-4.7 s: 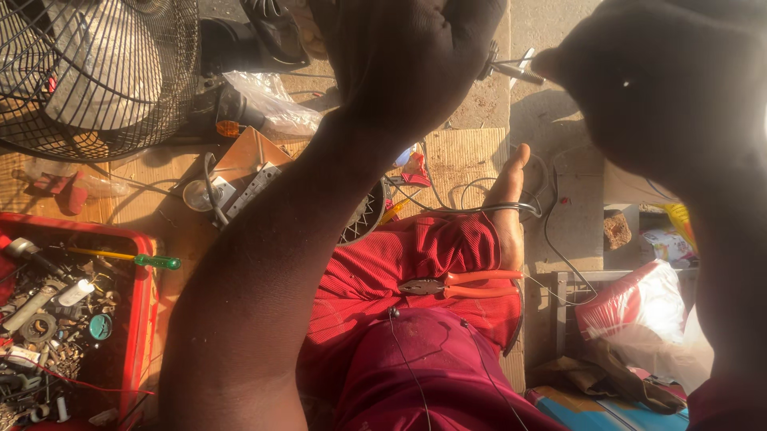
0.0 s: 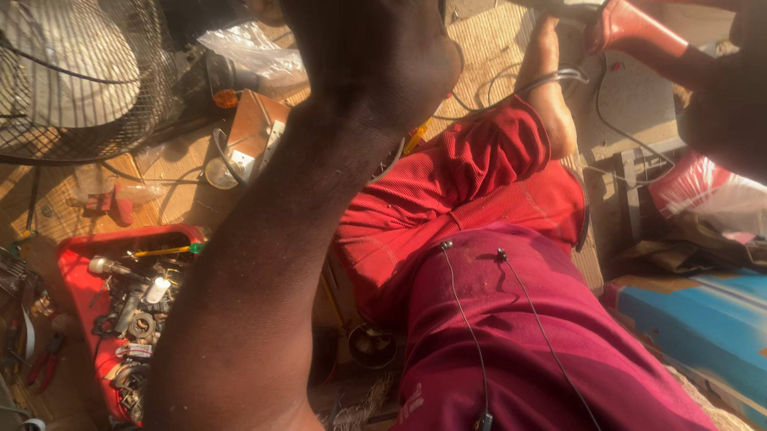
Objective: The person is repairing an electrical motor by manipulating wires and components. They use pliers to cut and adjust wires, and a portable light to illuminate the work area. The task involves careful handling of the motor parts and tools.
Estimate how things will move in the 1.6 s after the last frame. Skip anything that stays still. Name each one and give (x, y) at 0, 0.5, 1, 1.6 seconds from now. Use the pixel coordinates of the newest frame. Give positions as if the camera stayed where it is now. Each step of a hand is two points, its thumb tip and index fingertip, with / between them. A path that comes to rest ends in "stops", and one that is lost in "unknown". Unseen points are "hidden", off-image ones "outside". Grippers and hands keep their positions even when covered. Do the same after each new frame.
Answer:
red-handled pliers: (617, 24) (630, 61) (623, 88) (649, 82)
right hand: (632, 80)/(613, 31) (623, 96)/(611, 45) (630, 116)/(624, 64) (683, 117)/(669, 59)

